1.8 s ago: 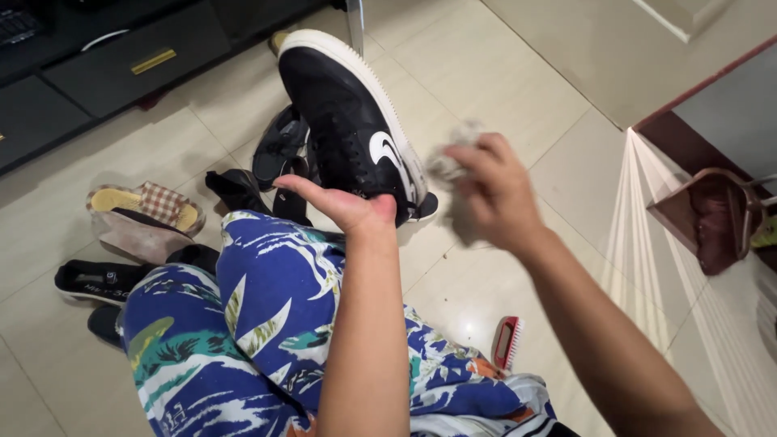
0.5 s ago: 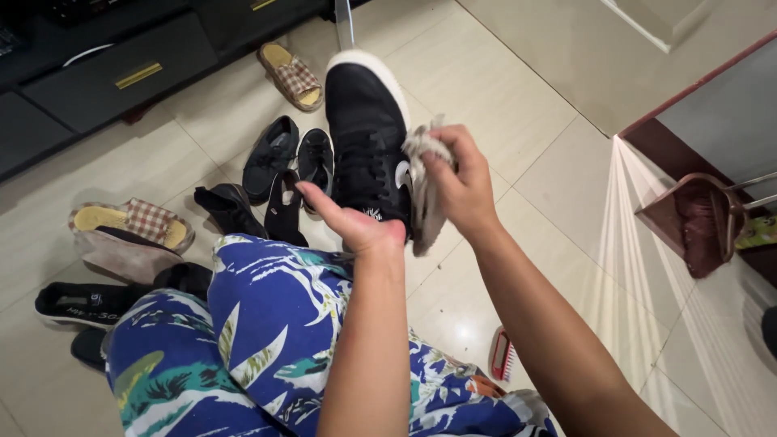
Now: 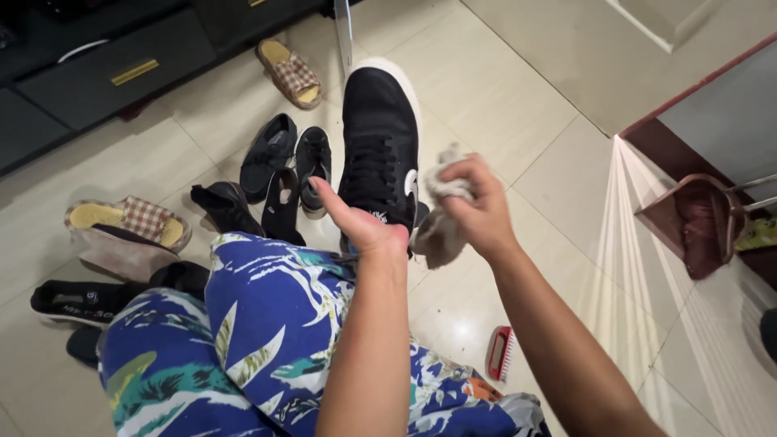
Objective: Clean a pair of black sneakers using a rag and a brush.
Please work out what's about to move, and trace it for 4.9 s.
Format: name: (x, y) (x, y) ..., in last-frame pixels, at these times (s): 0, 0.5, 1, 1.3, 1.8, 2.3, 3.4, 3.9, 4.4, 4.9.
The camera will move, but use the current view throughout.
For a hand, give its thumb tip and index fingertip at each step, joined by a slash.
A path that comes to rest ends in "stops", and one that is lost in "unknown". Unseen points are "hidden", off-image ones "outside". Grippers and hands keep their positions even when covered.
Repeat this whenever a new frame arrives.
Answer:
black sneaker with white swoosh and sole: (380, 148) (388, 150) (377, 165) (369, 155) (371, 165) (348, 144) (362, 143) (387, 174) (391, 216) (433, 219)
light gray rag: (443, 204) (435, 203) (407, 146) (429, 230) (403, 111) (438, 245) (426, 218) (430, 230) (446, 268) (480, 276)
left hand: (313, 185)/(345, 173) (317, 189)/(344, 175) (322, 194)/(361, 160) (310, 193)/(341, 172) (323, 192)/(364, 160) (297, 194)/(331, 154) (315, 176)/(349, 139) (346, 169)/(365, 153) (462, 169)/(433, 205) (462, 252)/(451, 234)
right hand: (439, 205)/(436, 186) (429, 206)/(438, 185) (396, 196)/(392, 152) (439, 236)/(431, 211) (389, 162)/(396, 105) (449, 244)/(450, 220) (446, 174)/(413, 183) (415, 228)/(456, 174) (433, 220)/(439, 212) (472, 222)/(476, 240)

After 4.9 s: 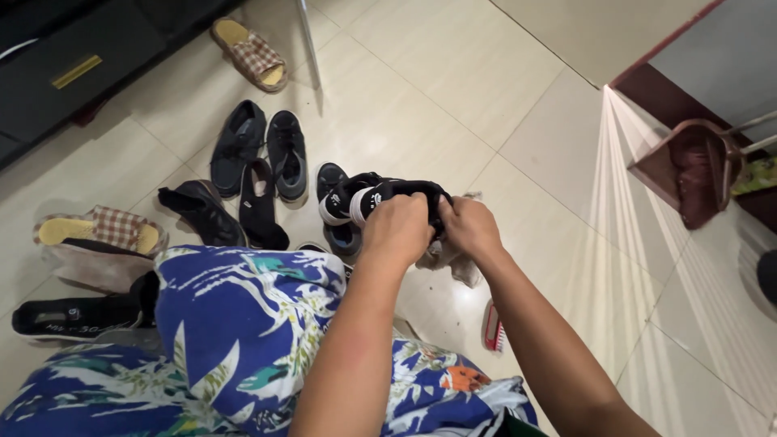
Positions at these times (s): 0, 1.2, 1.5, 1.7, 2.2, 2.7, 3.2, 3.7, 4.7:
black sneaker with white swoosh and sole: (398, 202) (441, 253) (447, 250) (447, 246) (404, 240) (425, 227) (412, 229) (369, 198) hidden
black sneaker with white swoosh and sole: (342, 198) (342, 198) (342, 198) (342, 198) (342, 198) (330, 151) (342, 150) (277, 69) (374, 117)
light gray rag: (454, 255) (476, 247) (472, 247) (471, 244) (439, 239) (436, 191) (420, 191) (388, 174) hidden
left hand: (427, 234)/(416, 215) (421, 220)/(422, 224) (433, 243)/(436, 243) (429, 245)/(434, 243) (419, 254)/(423, 249) (387, 200)/(376, 193) (332, 195)/(329, 196) (288, 136)/(291, 152) (390, 138)/(380, 152)
right hand: (441, 200)/(448, 218) (452, 239)/(465, 242) (454, 239)/(464, 241) (452, 235)/(463, 239) (425, 234)/(438, 239) (428, 220)/(445, 222) (419, 213)/(433, 216) (379, 179)/(390, 180) (401, 268)/(399, 254)

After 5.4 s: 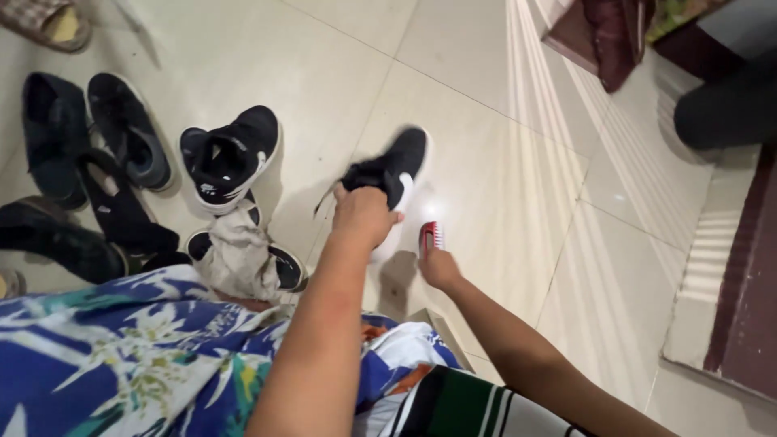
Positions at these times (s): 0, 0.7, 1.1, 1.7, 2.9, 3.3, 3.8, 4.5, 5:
black sneaker with white swoosh and sole: (388, 180) (369, 190) (353, 180) (365, 206) (360, 202) (365, 202) (362, 193) (342, 204) (330, 185)
red scrub brush with white bristles: (430, 240) (421, 255) (420, 143) (427, 159) (412, 217) (420, 195) (422, 173) (422, 196) (402, 225)
left hand: (401, 212)/(378, 207) (361, 199)/(346, 202) (329, 176)/(332, 188) (360, 205)/(352, 206) (359, 210)/(341, 207) (360, 207)/(350, 206) (344, 193)/(351, 195) (326, 195)/(323, 203) (313, 185)/(316, 189)
right hand: (419, 261)/(427, 263) (414, 243)/(424, 250) (410, 174)/(423, 125) (422, 178)/(434, 156) (418, 198)/(422, 183) (422, 190)/(432, 165) (415, 201)/(426, 166) (415, 214)/(427, 181) (404, 239)/(415, 205)

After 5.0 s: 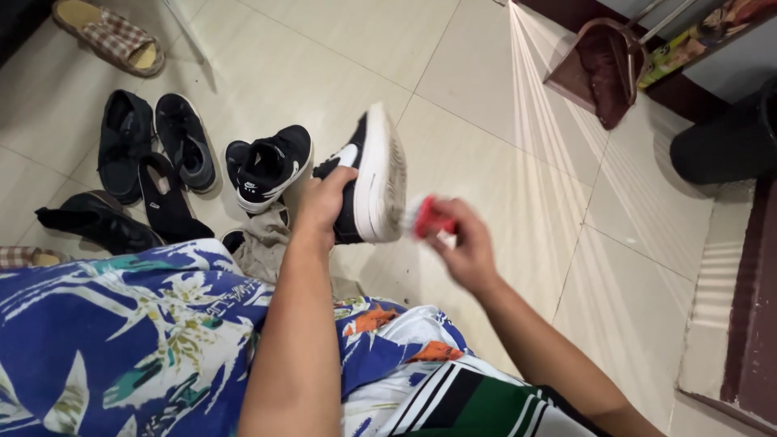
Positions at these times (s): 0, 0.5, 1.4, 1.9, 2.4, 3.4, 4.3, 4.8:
black sneaker with white swoosh and sole: (367, 176) (366, 186) (375, 204) (392, 202) (386, 212) (361, 147) (306, 115) (300, 112)
light gray rag: (263, 245) (263, 245) (263, 245) (263, 245) (263, 245) (263, 245) (238, 223) (326, 232)
red scrub brush with white bristles: (427, 217) (405, 229) (414, 212) (435, 202) (440, 190) (427, 259) (372, 246) (372, 246)
left hand: (353, 172)/(353, 181) (351, 177)/(349, 188) (364, 192)/(367, 201) (377, 195)/(381, 202) (373, 201)/(376, 206) (373, 162)/(360, 174) (310, 113)/(327, 144) (308, 112)/(326, 129)
right hand: (430, 226)/(441, 196) (416, 233)/(426, 201) (420, 220)/(432, 192) (439, 211)/(454, 182) (441, 197)/(455, 172) (408, 261)/(420, 252) (286, 235)/(289, 220) (350, 224)/(353, 216)

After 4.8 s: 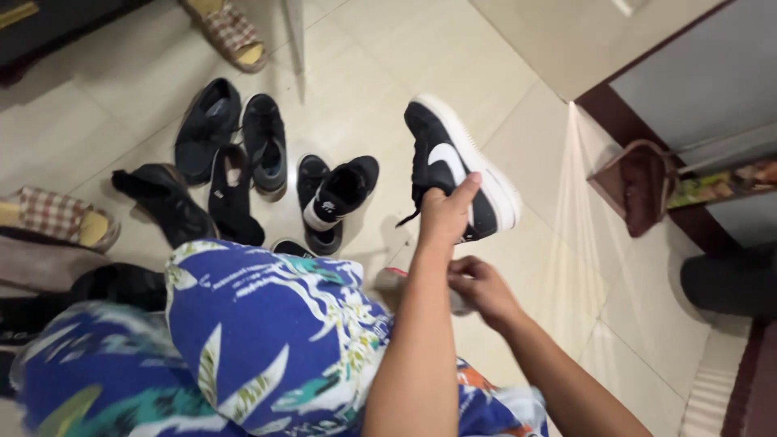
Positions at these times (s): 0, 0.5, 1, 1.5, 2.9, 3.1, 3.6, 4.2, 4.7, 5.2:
black sneaker with white swoosh and sole: (459, 168) (459, 158) (479, 179) (491, 215) (430, 158) (435, 161) (449, 167) (420, 172) (431, 183) (417, 184)
light gray rag: (456, 291) (600, 321) (572, 288) (564, 199) (523, 306) (531, 275) (530, 286) (518, 293) (475, 240) (470, 234)
left hand: (474, 173)/(470, 188) (458, 186)/(463, 184) (416, 208)/(502, 195) (459, 217)/(507, 215) (363, 228)/(440, 160) (365, 232)/(444, 163) (375, 234)/(454, 169) (367, 225)/(443, 173) (403, 229)/(448, 176) (392, 231)/(441, 178)
right hand: (448, 277)/(449, 269) (618, 301)/(623, 291) (482, 276)/(496, 218) (505, 159)/(521, 108) (484, 282)/(492, 246) (474, 249)/(480, 201) (484, 251)/(475, 219) (498, 277)/(488, 247) (445, 199)/(452, 145) (458, 193)/(454, 175)

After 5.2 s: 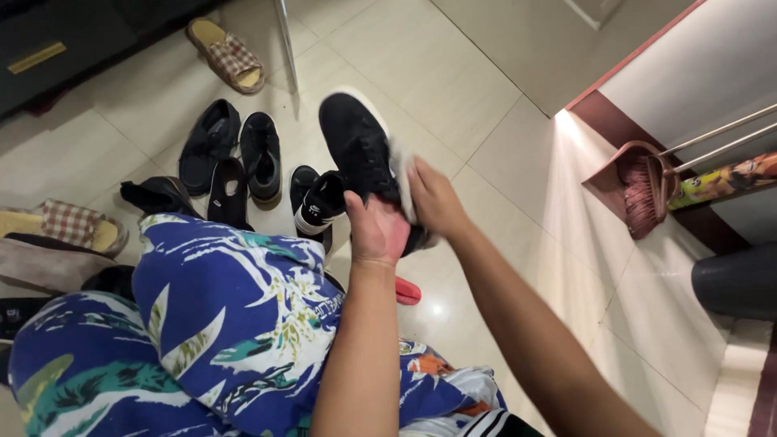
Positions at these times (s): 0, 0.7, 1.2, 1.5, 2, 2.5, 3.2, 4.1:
black sneaker with white swoosh and sole: (368, 160) (346, 144) (365, 147) (383, 155) (392, 168) (397, 143) (411, 171) (387, 138)
light gray rag: (407, 188) (405, 206) (392, 191) (431, 222) (497, 145) (410, 164) (398, 101) (393, 181)
left hand: (347, 198)/(392, 158) (300, 195)/(340, 149) (332, 201)/(371, 162) (335, 196)/(375, 156) (361, 174)/(384, 157) (353, 177)/(408, 152) (370, 170)/(408, 149) (353, 179)/(402, 153)
right hand: (408, 170)/(405, 157) (424, 216)/(429, 172) (382, 186)/(388, 127) (431, 234)/(438, 196) (528, 129)/(512, 123) (396, 210)/(419, 141) (398, 119)/(397, 76) (392, 210)/(390, 173)

